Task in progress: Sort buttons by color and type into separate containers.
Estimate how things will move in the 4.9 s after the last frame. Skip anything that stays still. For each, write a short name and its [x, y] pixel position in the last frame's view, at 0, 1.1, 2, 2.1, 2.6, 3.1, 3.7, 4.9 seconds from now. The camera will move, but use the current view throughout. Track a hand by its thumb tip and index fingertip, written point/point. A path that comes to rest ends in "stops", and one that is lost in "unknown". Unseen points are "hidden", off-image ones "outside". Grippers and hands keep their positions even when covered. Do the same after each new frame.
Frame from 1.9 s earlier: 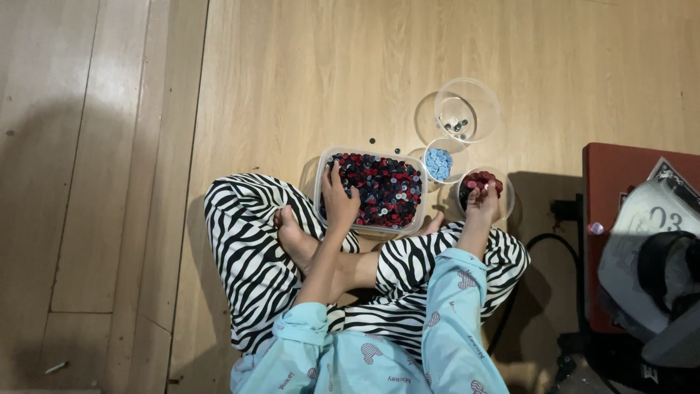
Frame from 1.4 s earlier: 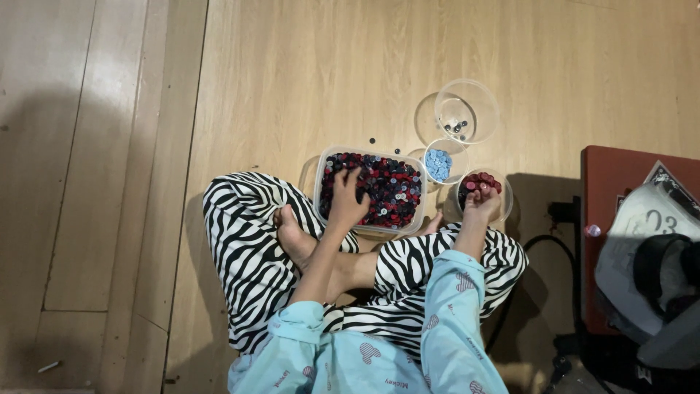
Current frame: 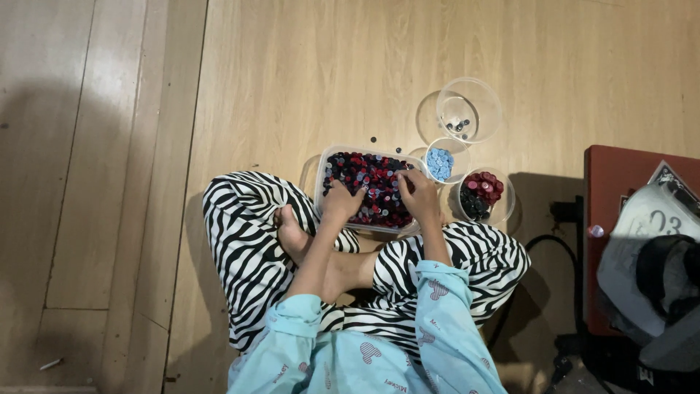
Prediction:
left hand: [363, 188]/[333, 185] [345, 164]/[354, 156] [361, 170]/[355, 159] [371, 181]/[362, 163] [384, 212]/[396, 185] [377, 220]/[381, 214] [345, 191]/[348, 176] [373, 210]/[371, 203]
right hand: [399, 175]/[394, 175] [397, 176]/[393, 175] [410, 171]/[407, 173] [409, 171]/[406, 173] [407, 173]/[404, 174] [405, 174]/[402, 175] [380, 185]/[379, 180] [378, 180]/[382, 180]

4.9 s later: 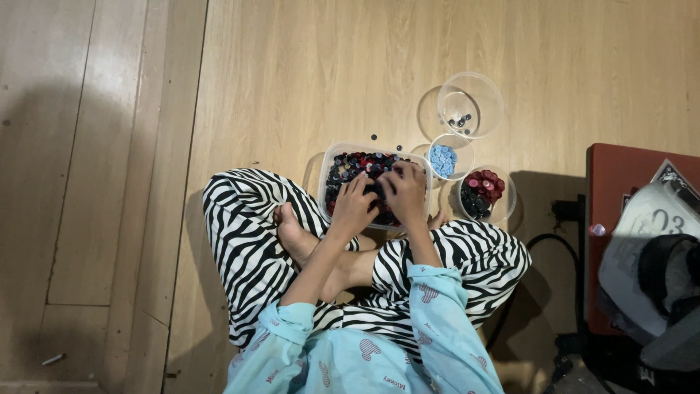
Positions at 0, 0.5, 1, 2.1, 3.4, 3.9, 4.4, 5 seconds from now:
left hand: [376, 209]/[374, 201] [380, 200]/[374, 199] [376, 186]/[379, 182] [367, 190]/[346, 178] [357, 194]/[342, 196] [370, 212]/[349, 200] [359, 174]/[364, 182] [353, 171]/[355, 159]
right hand: [381, 178]/[385, 178] [443, 168]/[463, 157] [386, 177]/[383, 172] [447, 168]/[458, 160] [422, 169]/[422, 161] [420, 167]/[419, 159] [418, 167]/[416, 160] [413, 169]/[410, 162]

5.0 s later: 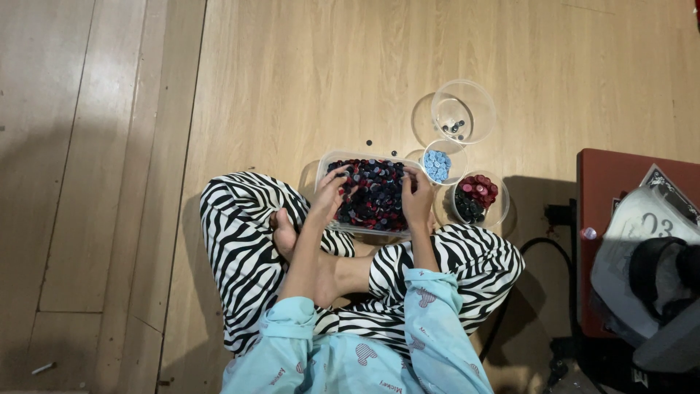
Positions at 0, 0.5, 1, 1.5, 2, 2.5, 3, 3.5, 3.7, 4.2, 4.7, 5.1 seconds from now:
left hand: [348, 178]/[350, 166] [338, 174]/[346, 157] [342, 173]/[350, 164] [345, 187]/[352, 169] [355, 175]/[353, 168] [365, 178]/[361, 180] [341, 170]/[352, 173] [347, 168]/[354, 167] [347, 169]/[351, 167] [350, 178]/[355, 172] [344, 185]/[349, 169] [351, 181]/[345, 178]
right hand: [407, 175]/[404, 169] [405, 176]/[401, 171] [354, 200]/[360, 179] [387, 183]/[385, 176] [384, 177]/[393, 169] [377, 175]/[370, 177] [399, 170]/[383, 170] [394, 171]/[379, 180] [391, 175]/[376, 184] [403, 175]/[393, 196] [403, 174]/[400, 171] [385, 188]/[396, 185]

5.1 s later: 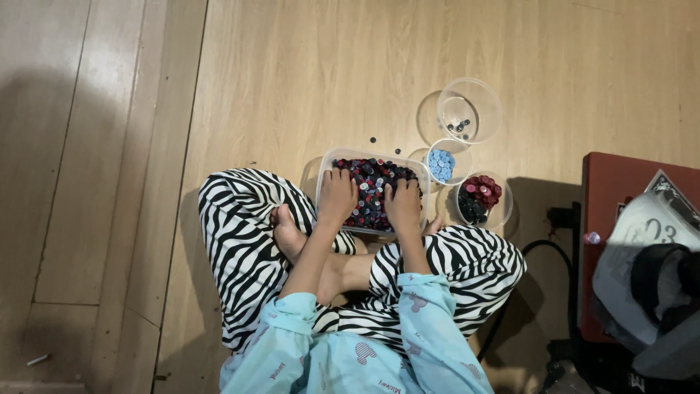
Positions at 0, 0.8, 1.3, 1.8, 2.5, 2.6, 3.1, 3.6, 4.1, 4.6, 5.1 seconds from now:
clear rectangular tub of mixed buttons: [373, 193] [373, 193] [373, 193] [373, 193] [373, 193] [373, 193] [373, 193] [373, 192] [376, 173] [377, 165] [377, 165]
left hand: [354, 179]/[348, 175] [363, 173]/[349, 182] [355, 163]/[357, 181] [348, 154]/[348, 164] [344, 156]/[357, 162] [342, 155]/[356, 162] [346, 172]/[355, 159] [370, 230]/[360, 222] [374, 213]/[366, 208] [354, 228]/[351, 231] [371, 195]/[371, 190]
right hand: [388, 186]/[398, 184] [379, 176]/[389, 182] [399, 171]/[392, 175] [407, 165]/[385, 167] [423, 169]/[403, 171] [424, 169]/[405, 172] [377, 180]/[370, 175] [376, 175]/[376, 174] [398, 168]/[401, 167] [407, 191]/[407, 187] [384, 230]/[383, 227]

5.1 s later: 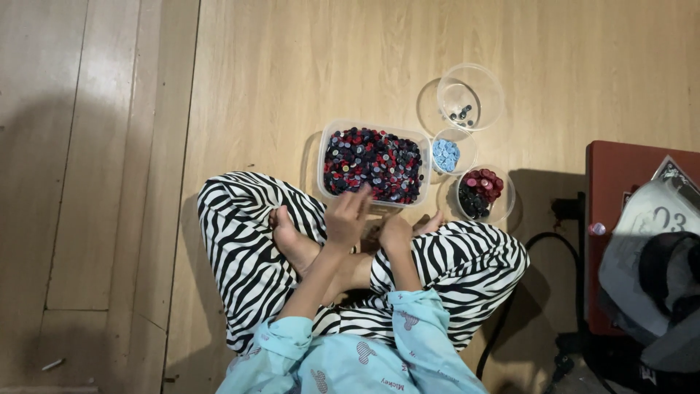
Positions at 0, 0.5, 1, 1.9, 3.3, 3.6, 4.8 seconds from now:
clear rectangular tub of mixed buttons: [374, 164] [369, 175] [369, 180] [372, 195] stops
left hand: [368, 195]/[368, 190] [377, 200]/[365, 210] [368, 198]/[362, 207] [371, 139]/[363, 130] [379, 164]/[378, 165] [356, 191]/[356, 188] [364, 200]/[356, 177]
right hand: [386, 229]/[385, 226] [387, 203]/[381, 207] [414, 196]/[426, 173] [397, 136]/[405, 132] [396, 142]/[400, 142] [399, 177]/[403, 170] [390, 207]/[409, 188]

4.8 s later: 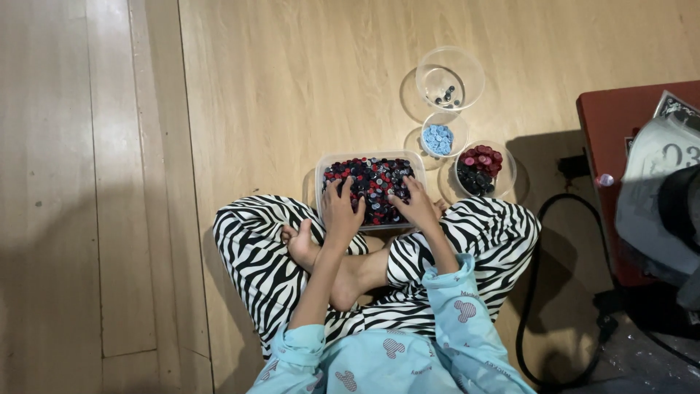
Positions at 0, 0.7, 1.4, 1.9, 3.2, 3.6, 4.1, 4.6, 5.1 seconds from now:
left hand: [362, 199]/[350, 180] [367, 193]/[359, 177] [349, 194]/[361, 190] [360, 194]/[341, 179] [350, 186]/[353, 179] [320, 194]/[321, 174] [319, 187]/[323, 168] [319, 189]/[324, 174] [322, 194]/[327, 181]
right hand: [389, 201]/[404, 179] [372, 197]/[372, 177] [400, 172]/[389, 174] [380, 190]/[396, 185] [390, 183]/[387, 173] [365, 232]/[364, 229] [368, 234]/[366, 233] [375, 240]/[373, 240] [356, 232]/[353, 228]

